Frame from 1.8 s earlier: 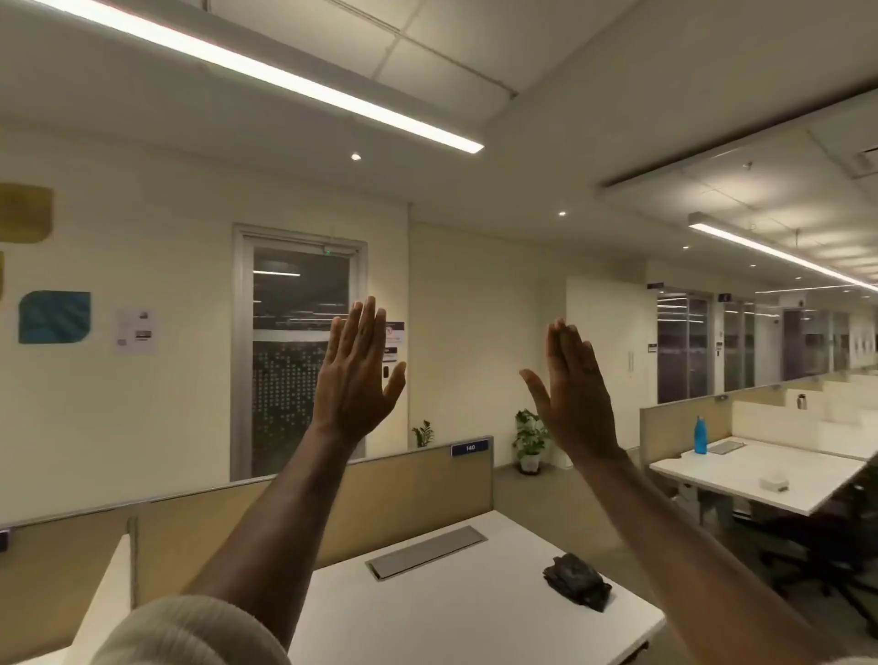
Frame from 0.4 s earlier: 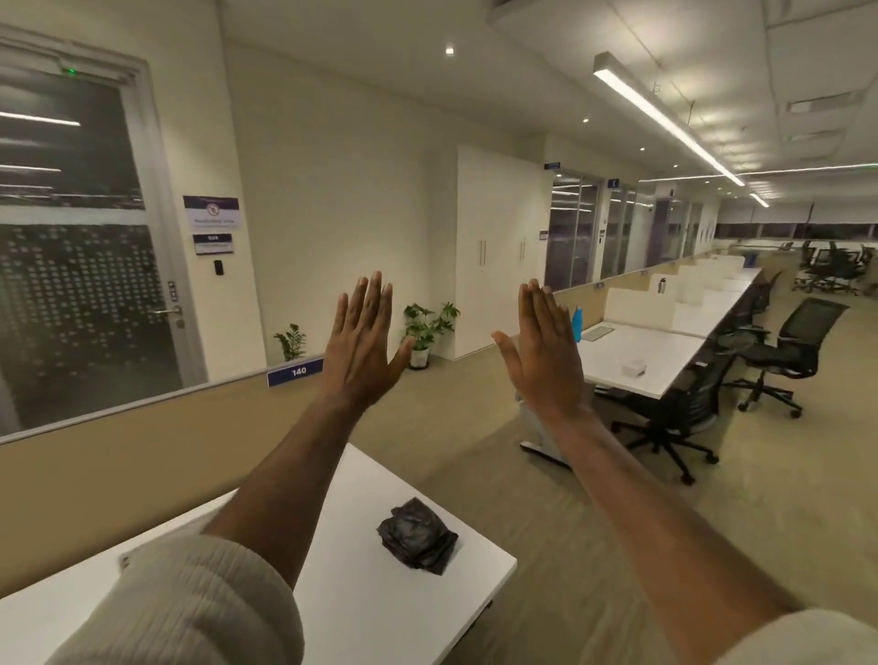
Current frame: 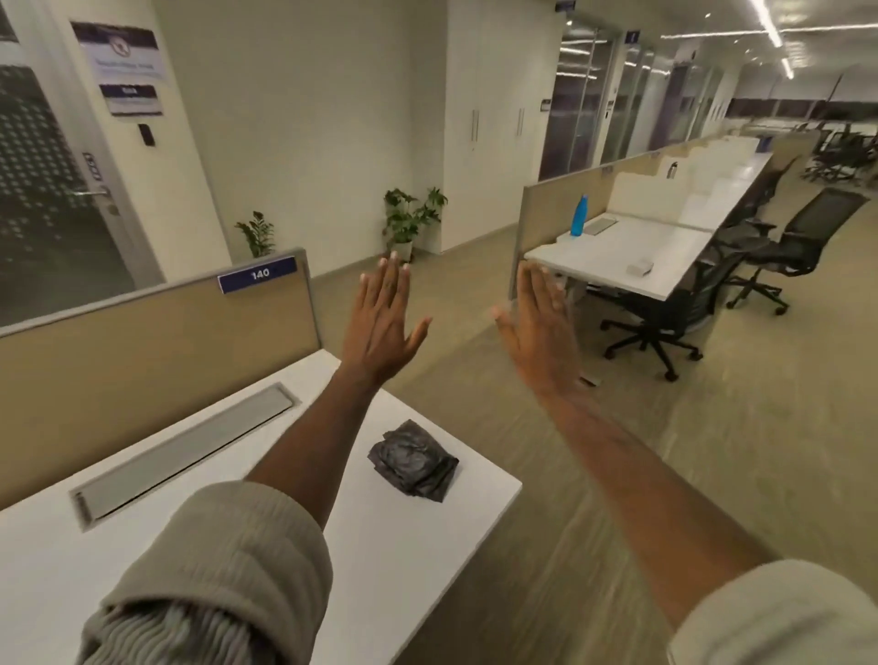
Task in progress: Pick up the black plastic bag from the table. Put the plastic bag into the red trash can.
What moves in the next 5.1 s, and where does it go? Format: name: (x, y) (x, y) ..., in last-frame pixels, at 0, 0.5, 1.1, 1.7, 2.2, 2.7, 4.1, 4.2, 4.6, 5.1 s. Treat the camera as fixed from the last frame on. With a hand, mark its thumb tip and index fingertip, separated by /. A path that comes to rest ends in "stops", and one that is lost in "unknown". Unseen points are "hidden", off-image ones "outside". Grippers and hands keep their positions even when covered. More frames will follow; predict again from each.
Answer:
black plastic bag: (413, 458) (413, 458) (407, 456) (406, 454) (402, 455) (461, 472) outside outside outside outside
left hand: (430, 317)/(403, 267) (405, 405)/(390, 377) (385, 425)/(371, 401) (379, 431)/(364, 406) (366, 439)/(350, 415) (411, 430)/(434, 436) (612, 663)/outside outside outside (528, 647)/(533, 636)
right hand: (497, 310)/(528, 266) (443, 415)/(455, 398) (433, 441)/(434, 441) (429, 440)/(437, 435) (428, 434)/(427, 440) (502, 441)/(494, 437) outside/(632, 639) outside/(605, 648) outside outside

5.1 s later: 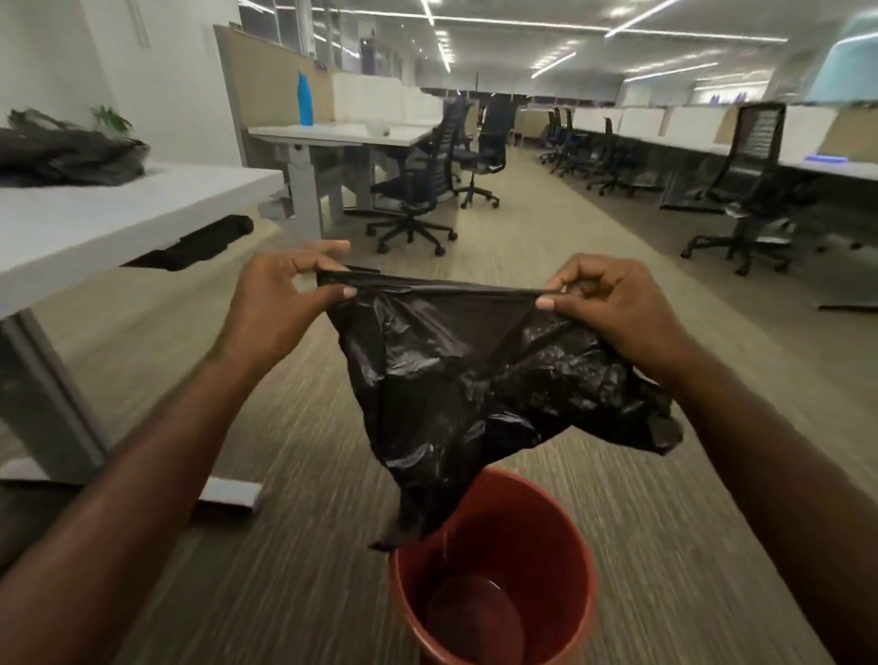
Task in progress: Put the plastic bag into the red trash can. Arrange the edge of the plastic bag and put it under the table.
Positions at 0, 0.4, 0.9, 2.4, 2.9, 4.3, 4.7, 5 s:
black plastic bag: (473, 377) (517, 447) (505, 542) (489, 524) (487, 544) (490, 574) (491, 588) (489, 578)
left hand: (349, 291)/(351, 271) (349, 372)/(352, 370) (406, 428)/(414, 438) (412, 483)/(409, 516) (367, 546)/(374, 549) (387, 565)/(403, 568) (395, 572)/(404, 559) (383, 514)/(378, 501)
right hand: (535, 301)/(545, 298) (570, 334)/(577, 339) (534, 483)/(547, 476) (576, 507)/(579, 523) (604, 591)/(594, 588) (565, 662)/outside (561, 658)/outside (638, 565)/(632, 536)

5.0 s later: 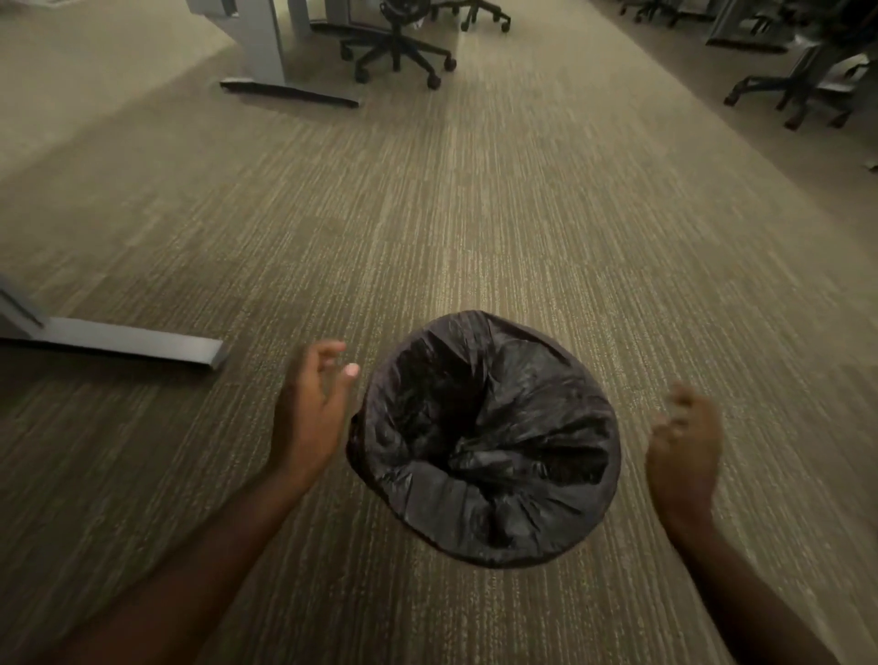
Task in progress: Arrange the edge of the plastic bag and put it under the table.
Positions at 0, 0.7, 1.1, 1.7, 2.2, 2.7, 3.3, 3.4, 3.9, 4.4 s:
black plastic bag: (487, 437) (489, 420) (478, 447) (477, 456) (481, 454) (484, 452) (367, 351) (328, 327) (225, 336) (221, 336)
red trash can: (487, 452) (487, 452) (487, 452) (487, 452) (487, 452) (482, 461) (361, 379) (323, 358) (230, 372) (229, 372)
left hand: (351, 363)/(345, 349) (455, 556)/(451, 548) (487, 429)/(475, 436) (458, 336)/(453, 350) (400, 333)/(400, 347) (360, 421)/(357, 437) (227, 362)/(230, 366) (186, 344)/(188, 346) (87, 363)/(93, 368) (93, 359)/(93, 376)
right hand: (670, 424)/(667, 393) (468, 470)/(467, 455) (470, 459)/(471, 455) (473, 482)/(500, 466) (547, 387)/(542, 356) (594, 425)/(592, 412) (472, 309)/(472, 303) (426, 283)/(425, 275) (313, 286)/(323, 290) (307, 276)/(309, 289)

